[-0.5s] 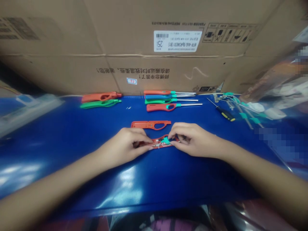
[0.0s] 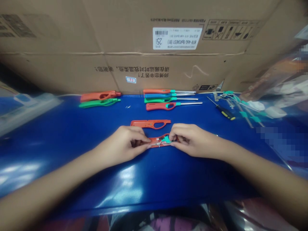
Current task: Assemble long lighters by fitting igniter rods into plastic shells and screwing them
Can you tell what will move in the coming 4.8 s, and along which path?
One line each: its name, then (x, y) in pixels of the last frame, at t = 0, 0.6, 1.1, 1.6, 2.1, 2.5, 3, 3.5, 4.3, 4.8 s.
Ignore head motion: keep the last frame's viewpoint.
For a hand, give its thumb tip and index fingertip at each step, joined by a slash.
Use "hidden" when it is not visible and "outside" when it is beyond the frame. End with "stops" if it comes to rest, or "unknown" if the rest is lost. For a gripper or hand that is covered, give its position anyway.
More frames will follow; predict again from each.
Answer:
red plastic shell half: (151, 124) (151, 124) (151, 124) (151, 124) (150, 124) (149, 121) (159, 130) (160, 136) stops
left hand: (151, 146)/(154, 145) (150, 145)/(155, 144) (149, 144)/(153, 143) (148, 146)/(154, 141) (139, 133)/(143, 128) (140, 127)/(143, 123) (148, 125)/(145, 138) (152, 145)/(154, 133) (150, 146)/(154, 136) (150, 145)/(154, 137)
right hand: (173, 143)/(173, 144) (175, 141)/(174, 144) (175, 141)/(175, 143) (177, 140)/(174, 142) (177, 139)/(175, 143) (176, 134)/(169, 129) (174, 136)/(165, 120) (170, 143)/(167, 133) stops

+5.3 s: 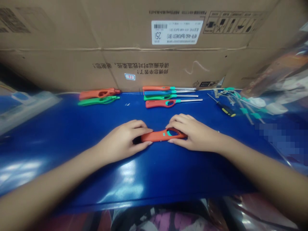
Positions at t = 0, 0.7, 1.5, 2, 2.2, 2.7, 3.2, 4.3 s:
red long lighter body with igniter rod: (161, 139) (161, 138) (160, 138) (160, 138) (160, 133) (161, 130) (160, 135) (160, 134)
red plastic shell half: (160, 135) (160, 135) (159, 134) (160, 136) (160, 131) (160, 128) (160, 133) (159, 132)
left hand: (150, 142)/(154, 134) (150, 141)/(154, 133) (150, 142)/(153, 132) (153, 144)/(151, 139) (150, 140)/(150, 134) (149, 136)/(150, 132) (156, 138)/(161, 135) (149, 142)/(156, 133)
right hand: (171, 141)/(167, 132) (171, 140)/(168, 132) (171, 139)/(166, 131) (171, 140)/(168, 136) (172, 135)/(170, 130) (175, 130)/(177, 127) (171, 138)/(165, 132) (173, 135)/(174, 132)

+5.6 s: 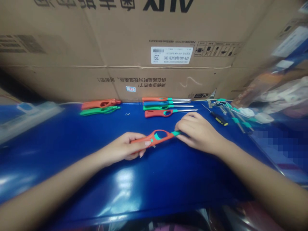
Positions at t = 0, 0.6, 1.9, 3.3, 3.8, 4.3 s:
red long lighter body with igniter rod: (154, 138) (154, 142) (157, 137) (162, 140) (163, 142) (159, 144)
black and yellow screwdriver: (217, 117) (217, 117) (217, 117) (216, 114) (142, 121) (130, 120)
left hand: (154, 142)/(154, 147) (149, 150)/(152, 146) (145, 144)/(146, 135) (148, 148)/(150, 136) (152, 153)/(155, 141) (152, 155)/(156, 142)
right hand: (176, 135)/(177, 134) (173, 141)/(172, 139) (176, 135)/(176, 135) (218, 116)/(216, 115) (153, 121)/(150, 121) (141, 120)/(140, 121)

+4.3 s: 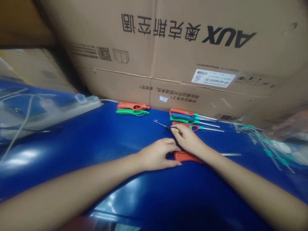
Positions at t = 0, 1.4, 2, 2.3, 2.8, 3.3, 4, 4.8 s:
red long lighter body with igniter rod: (188, 157) (196, 157) stops
black and yellow screwdriver: (171, 128) (216, 147) (213, 148) (212, 149) (214, 149) (222, 145) (229, 148) (228, 151)
small silver screw: (155, 121) (179, 135) (179, 140) (179, 140) (176, 139) (182, 146) (186, 153) (184, 155)
left hand: (182, 166)/(185, 154) (177, 134)/(183, 139) (183, 142)/(182, 140) (182, 140)/(182, 141) (177, 133)/(182, 144) (184, 145)/(185, 147) (186, 157)/(187, 159) (186, 160)/(188, 161)
right hand: (172, 129)/(168, 129) (212, 143)/(206, 145) (210, 145)/(203, 146) (209, 145)/(203, 147) (210, 146)/(205, 147) (218, 141)/(214, 138) (226, 138)/(222, 142) (224, 140)/(221, 144)

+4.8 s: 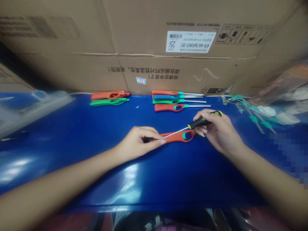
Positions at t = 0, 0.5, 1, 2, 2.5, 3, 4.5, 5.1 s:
black and yellow screwdriver: (194, 125) (194, 126) (195, 128) (187, 117) (187, 124) (185, 125) (195, 120) (190, 123)
small silver screw: (164, 138) (163, 140) (163, 140) hidden hidden hidden (166, 142) (165, 146)
left hand: (165, 143)/(167, 143) (165, 143)/(167, 141) (165, 143)/(166, 143) (165, 152)/(171, 138) (166, 155)/(174, 141) (166, 154)/(174, 142) (166, 146)/(168, 145) (167, 155)/(174, 140)
right hand: (201, 115)/(198, 119) (199, 116)/(196, 122) (198, 118)/(193, 117) (183, 122)/(194, 95) (183, 131)/(194, 101) (180, 132)/(192, 102) (191, 125)/(210, 95) (184, 131)/(200, 99)

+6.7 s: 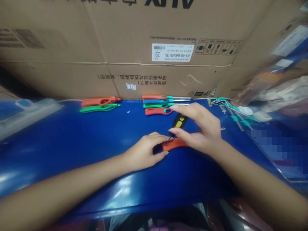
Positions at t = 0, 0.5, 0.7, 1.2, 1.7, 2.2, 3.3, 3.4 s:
black and yellow screwdriver: (177, 126) (172, 126) (179, 129) (174, 125) (177, 129) (180, 132) (176, 130) (172, 126)
right hand: (171, 129)/(168, 109) (176, 125)/(166, 108) (174, 132)/(167, 116) (181, 123)/(167, 108) (176, 130)/(172, 110) (177, 131)/(170, 119) (173, 128)/(168, 119) (177, 126)/(166, 113)

